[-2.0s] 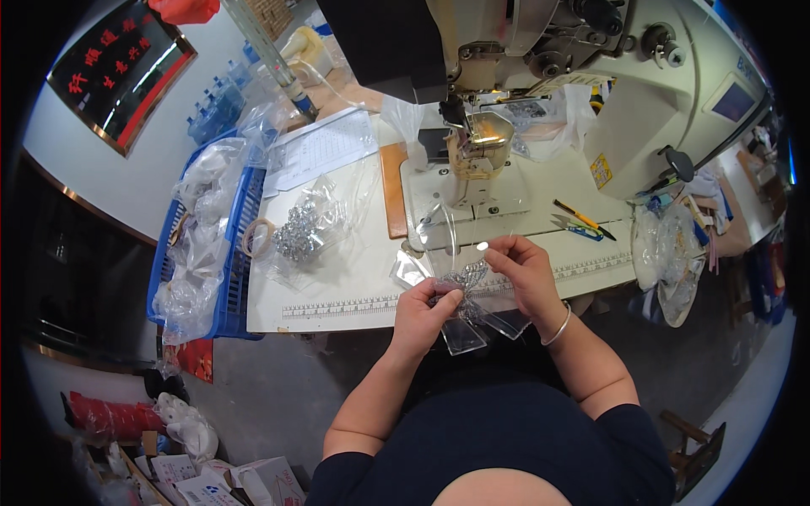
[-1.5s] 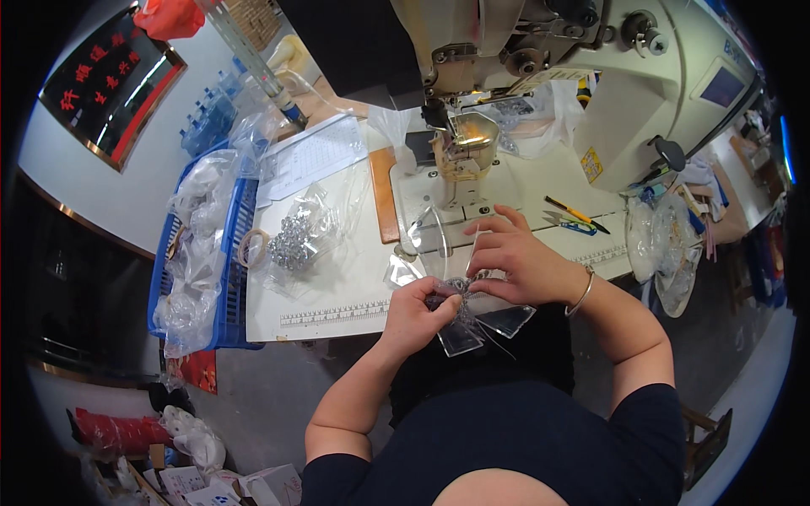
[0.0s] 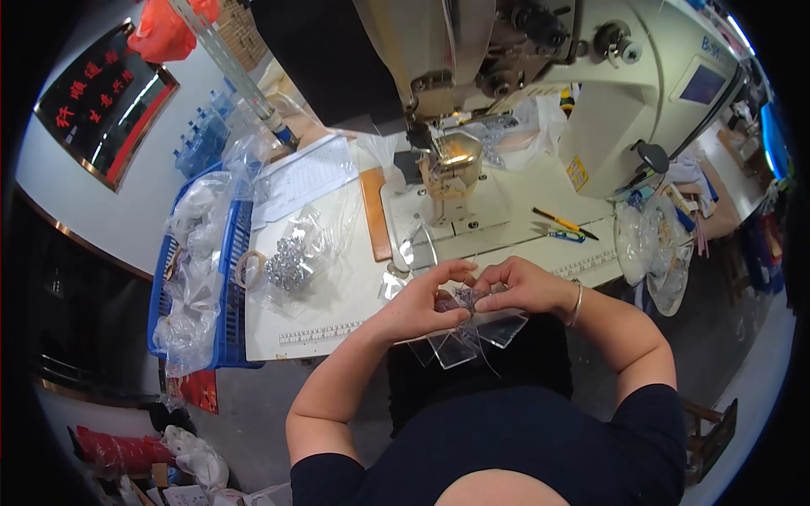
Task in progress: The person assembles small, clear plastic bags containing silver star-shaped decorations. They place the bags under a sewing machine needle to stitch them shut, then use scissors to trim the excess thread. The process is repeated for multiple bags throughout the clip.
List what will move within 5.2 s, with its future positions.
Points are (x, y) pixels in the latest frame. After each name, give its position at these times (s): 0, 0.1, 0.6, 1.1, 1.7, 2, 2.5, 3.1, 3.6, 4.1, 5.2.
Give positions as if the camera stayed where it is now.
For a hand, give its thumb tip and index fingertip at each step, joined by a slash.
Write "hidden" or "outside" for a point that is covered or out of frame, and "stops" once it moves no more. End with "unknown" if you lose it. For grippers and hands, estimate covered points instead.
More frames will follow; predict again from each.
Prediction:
silver rhinestone decoration with clear plastic: (464, 299) (466, 285) (446, 201) (441, 176) (428, 165) (427, 166) (429, 167) (430, 167) (431, 267) (422, 285) (446, 304)
green and blue thread snips: (559, 233) (559, 233) (559, 233) (559, 233) (559, 233) (559, 233) (559, 233) (559, 233) (559, 233) (559, 233) (479, 297)
left hand: (467, 316)/(469, 287) (463, 309)/(467, 280) (437, 190)/(444, 193) (424, 163)/(427, 162) (414, 123)/(429, 119) (414, 116)/(423, 109) (414, 114)/(423, 108) (412, 118)/(419, 113) (418, 279)/(416, 265) (404, 300)/(412, 302) (437, 315)/(441, 316)
right hand: (482, 306)/(479, 301) (485, 285)/(481, 283) (468, 191)/(471, 195) (468, 165)/(482, 159) (463, 158)/(477, 149) (462, 159)/(474, 152) (463, 158)/(476, 148) (462, 157)/(479, 146) (565, 233)/(565, 217) (573, 242)/(574, 237) (491, 304)/(486, 288)

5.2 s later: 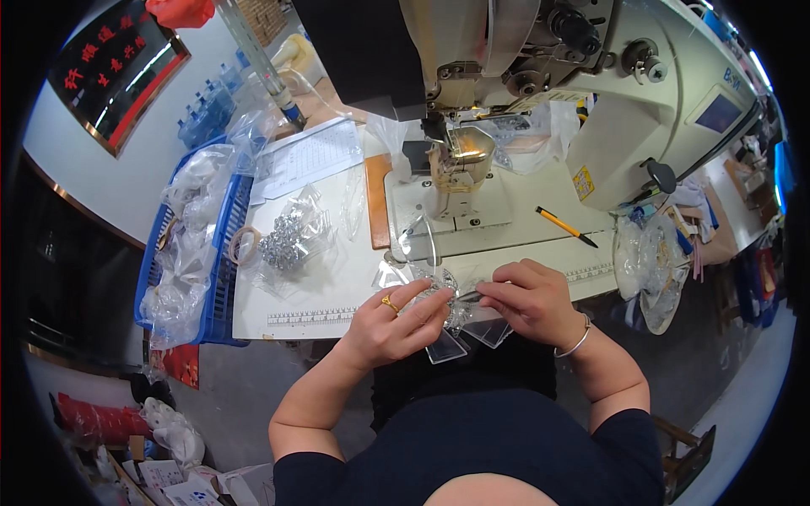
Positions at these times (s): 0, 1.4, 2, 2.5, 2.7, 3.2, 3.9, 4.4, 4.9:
silver rhinestone decoration with clear plastic: (443, 300) (447, 305) (422, 268) (417, 271) (421, 274) (439, 288) (437, 294) (420, 259) (401, 269)
green and blue thread snips: (478, 296) (489, 280) (484, 262) (496, 271) (499, 277) (482, 270) (474, 274) (484, 255) (487, 285)
left hand: (433, 310)/(437, 312) (426, 315)/(443, 292) (417, 273)/(419, 252) (422, 281)/(420, 259) (427, 290)/(422, 263) (442, 308)/(435, 267) (432, 302)/(431, 272) (443, 332)/(425, 268) (404, 276)/(402, 255)
right hand: (488, 304)/(485, 288) (474, 314)/(471, 288) (458, 272)/(454, 272) (474, 287)/(483, 280) (476, 294)/(487, 290) (459, 285)/(456, 277) (457, 288)/(459, 285) (449, 260)/(447, 258) (498, 268)/(475, 268)

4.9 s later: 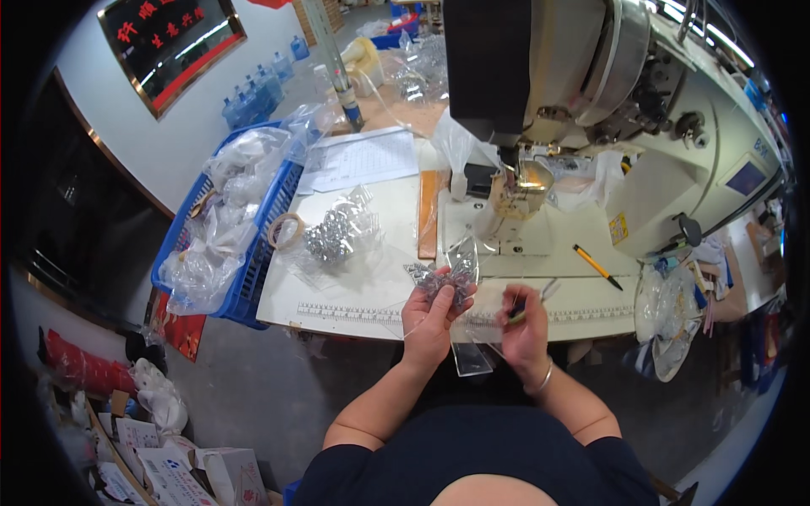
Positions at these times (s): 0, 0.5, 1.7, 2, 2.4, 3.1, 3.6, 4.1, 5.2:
silver rhinestone decoration with clear plastic: (444, 281) (448, 295) (452, 295) (463, 296) (465, 300) (464, 296) (466, 295) (465, 296) (455, 292)
green and blue thread snips: (526, 305) (532, 284) (521, 270) (526, 277) (525, 276) (526, 279) (531, 273) (534, 277) (570, 272)
left hand: (447, 288)/(446, 268) (460, 315)/(451, 276) (454, 309)/(451, 282) (459, 312)/(463, 286) (465, 317)/(469, 288) (467, 303)/(467, 292) (464, 301)/(466, 293) (468, 300)/(465, 294) (461, 295)/(455, 292)
right hand: (534, 293)/(512, 291) (500, 292)/(501, 284) (492, 298)/(490, 283) (491, 299)/(484, 279) (492, 289)/(491, 280) (491, 287)/(494, 279) (494, 284)/(497, 278) (493, 286)/(499, 282) (500, 307)/(499, 290)

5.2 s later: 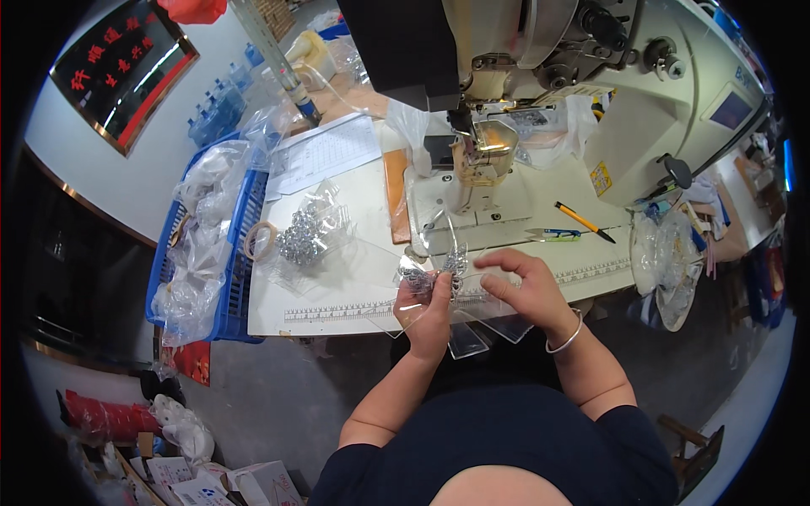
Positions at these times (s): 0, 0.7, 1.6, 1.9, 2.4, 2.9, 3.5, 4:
silver rhinestone decoration with clear plastic: (438, 273) (450, 275) (436, 271) (445, 272) (451, 276) (484, 275) (537, 207) (479, 171)
left hand: (444, 275)/(438, 273) (444, 278)/(444, 264) (439, 270)/(434, 265) (446, 272)/(440, 269) (432, 275)/(444, 262) (477, 299)/(474, 244) (534, 229)/(528, 186) (450, 161)/(462, 158)
right hand: (486, 283)/(483, 264) (459, 283)/(464, 269) (497, 297)/(505, 252) (468, 284)/(475, 261) (471, 271)/(477, 264) (503, 265)/(509, 259) (558, 203)/(565, 198) (495, 164)/(504, 160)

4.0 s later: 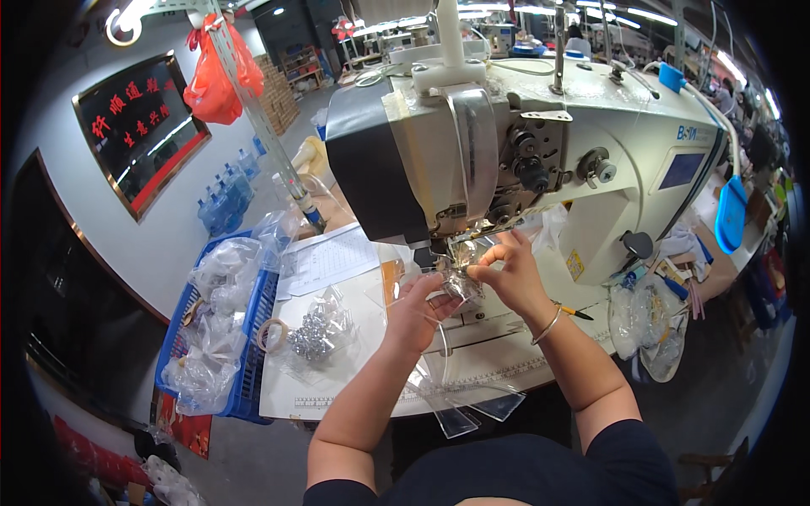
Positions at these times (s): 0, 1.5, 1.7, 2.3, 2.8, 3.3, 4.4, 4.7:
silver rhinestone decoration with clear plastic: (458, 281) (449, 268) (450, 269) (453, 270) (456, 265) (454, 271) (431, 342) (427, 358)
left hand: (433, 275)/(444, 271) (429, 251)/(435, 240) (432, 249)/(436, 238) (431, 250)/(437, 248) (429, 253)/(437, 247) (425, 250)/(433, 249) (412, 350)/(415, 333) (402, 366)/(405, 345)
right hand: (472, 273)/(480, 268) (466, 253)/(479, 266) (466, 253)/(477, 265) (466, 254)/(468, 257) (532, 258)/(530, 240) (489, 280)/(474, 266) (531, 327)/(531, 301) (534, 327)/(532, 319)

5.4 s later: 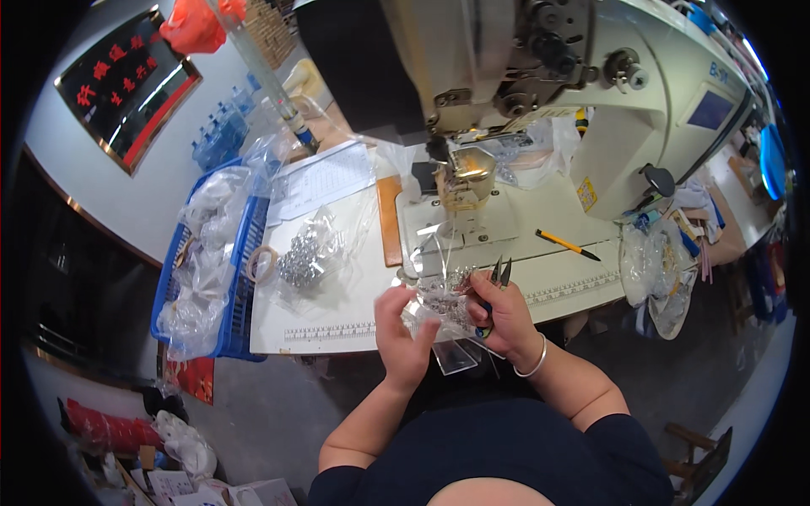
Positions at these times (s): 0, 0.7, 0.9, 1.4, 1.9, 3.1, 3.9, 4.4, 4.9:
silver rhinestone decoration with clear plastic: (445, 299) (449, 299) (444, 304) (449, 316) (450, 317) (452, 316) (457, 315) (454, 319) (447, 331)
green and blue thread snips: (495, 291) (500, 278) (518, 289) (477, 302) (468, 306) (465, 305) (506, 295) (493, 298) (479, 302)
left hand: (435, 318)/(414, 289) (449, 313)/(446, 292) (444, 321)/(443, 302) (453, 333)/(453, 312) (455, 331)/(455, 311) (456, 328)/(455, 309) (456, 332)/(453, 308) (437, 319)/(444, 297) (460, 333)/(446, 305)
right hand: (475, 274)/(468, 291) (481, 282)/(477, 277) (514, 293)/(513, 258) (504, 310)/(478, 297) (486, 316)/(469, 304) (476, 317)/(468, 300) (476, 315)/(484, 296) (471, 316)/(462, 306) (455, 317)/(455, 278)

